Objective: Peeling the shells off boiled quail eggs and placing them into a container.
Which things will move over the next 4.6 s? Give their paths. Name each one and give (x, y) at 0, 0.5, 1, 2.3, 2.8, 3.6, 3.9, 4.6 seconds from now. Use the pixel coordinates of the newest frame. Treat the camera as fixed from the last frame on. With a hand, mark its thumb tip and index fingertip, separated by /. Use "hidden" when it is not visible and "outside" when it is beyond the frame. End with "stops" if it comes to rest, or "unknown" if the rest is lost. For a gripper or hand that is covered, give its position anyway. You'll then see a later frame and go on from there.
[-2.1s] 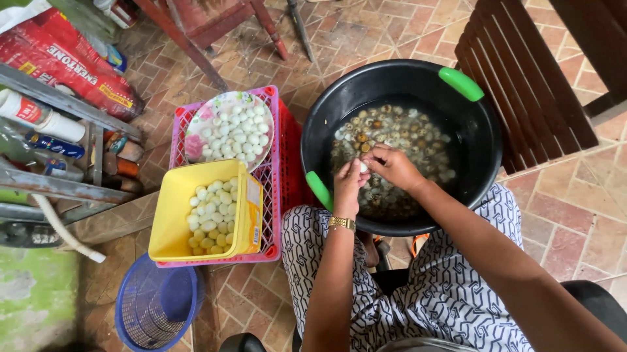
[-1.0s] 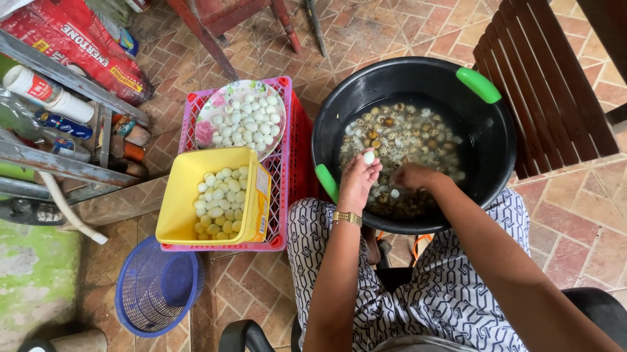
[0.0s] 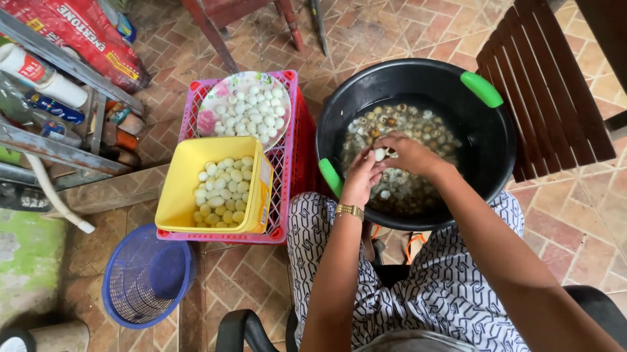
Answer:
white peeled quail egg: (379, 154) (397, 141) (397, 145) (373, 159) (375, 159) (383, 152) (385, 151) (410, 149)
left hand: (374, 149)/(372, 146) (362, 150)/(371, 150) (367, 148)/(373, 147) (372, 154)/(369, 152) (372, 153)/(372, 152) (385, 152)/(379, 142) (387, 153)/(383, 141) (375, 149)/(377, 143)
right hand: (380, 165)/(374, 146) (403, 136)/(390, 140) (406, 136)/(383, 151) (423, 167)/(431, 172) (380, 142)/(372, 145) (380, 161)/(384, 148) (383, 157)/(382, 146) (418, 143)/(394, 157)

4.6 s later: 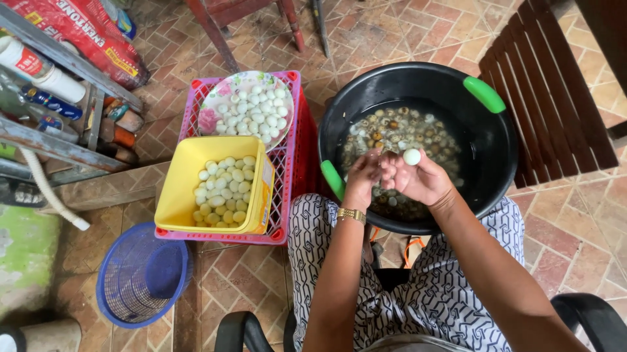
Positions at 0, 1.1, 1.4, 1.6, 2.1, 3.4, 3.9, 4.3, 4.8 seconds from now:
white peeled quail egg: (411, 156) (336, 159) (250, 170) (235, 199) hidden hidden hidden hidden hidden
boiled quail egg: hidden hidden hidden hidden hidden hidden hidden (386, 169) (378, 150)
handful of speckled quail eggs: hidden hidden hidden hidden hidden hidden (413, 193) (414, 159) (412, 161)
left hand: (376, 154)/(377, 149) (392, 141)/(376, 125) (391, 150)/(381, 137) (392, 147)/(388, 138) (407, 158)/(405, 144) (398, 210)/(395, 200) (406, 191)/(398, 176) (399, 152)/(390, 144) (388, 151)/(374, 139)
right hand: (420, 150)/(395, 164) (338, 170)/(333, 153) (254, 182)/(245, 167) (241, 202)/(229, 204) (236, 186)/(217, 178) (406, 201)/(417, 188) (406, 185)/(401, 184) (412, 150)/(404, 145) (415, 151)/(405, 146)

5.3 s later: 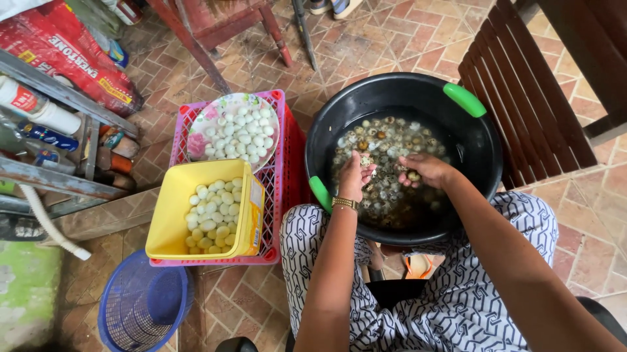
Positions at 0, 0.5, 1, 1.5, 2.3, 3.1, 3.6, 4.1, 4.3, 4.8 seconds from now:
boiled quail egg: (365, 161) (379, 161) (373, 171) (371, 167) (358, 174) (378, 166) stops
left hand: (354, 149)/(366, 154) (377, 156)/(366, 147) (372, 165)/(369, 164) (367, 162)/(365, 160) (365, 170)/(366, 162) (383, 172)/(375, 159) stops
right hand: (397, 156)/(397, 166) (395, 154)/(393, 152) (370, 176)/(371, 165) (379, 167)/(376, 161) (384, 211)/(380, 205) (384, 158)/(383, 163) (376, 172)/(379, 165) (376, 169)/(381, 170) (379, 168)/(383, 169) (383, 166)/(385, 169)

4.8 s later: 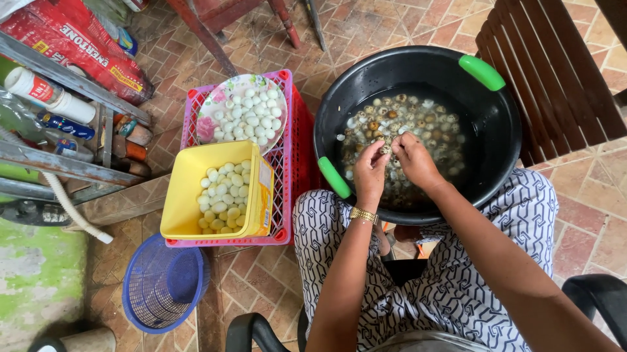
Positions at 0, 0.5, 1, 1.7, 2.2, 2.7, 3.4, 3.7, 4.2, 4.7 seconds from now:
right hand: (393, 147)/(395, 149) (389, 151)/(393, 153) (399, 143)/(402, 145) (397, 143)/(398, 142) (388, 153)/(391, 147) (389, 150)/(394, 152) (395, 146)/(394, 151) (395, 144)/(393, 150) (394, 145)/(393, 148) (421, 167)/(430, 168)

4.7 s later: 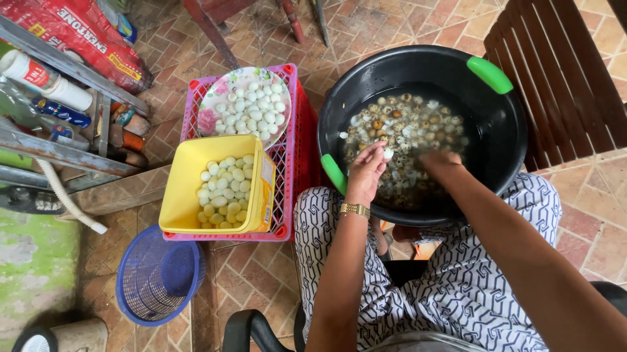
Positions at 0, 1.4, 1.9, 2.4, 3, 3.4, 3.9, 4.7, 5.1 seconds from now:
right hand: (423, 167)/(431, 168) (389, 151)/(392, 154) (387, 156)/(389, 151) (390, 151)/(392, 152) (393, 149)/(393, 153) (390, 154)/(392, 150) (395, 146)/(392, 148) stops

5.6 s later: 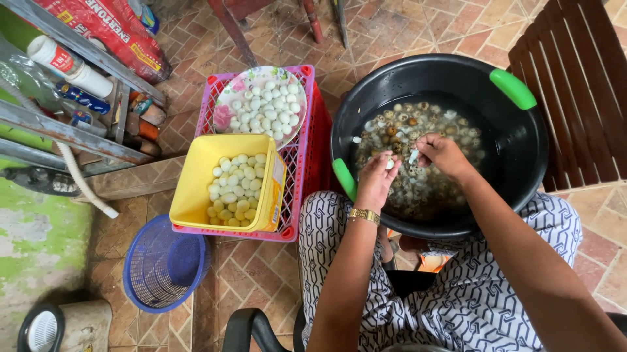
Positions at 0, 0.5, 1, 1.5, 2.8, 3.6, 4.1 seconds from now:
right hand: (418, 143)/(416, 149) (397, 153)/(399, 150) (392, 161)/(392, 155) (397, 152)/(399, 154) (403, 150)/(402, 154) (413, 143)/(411, 147) (430, 181)/(437, 188)

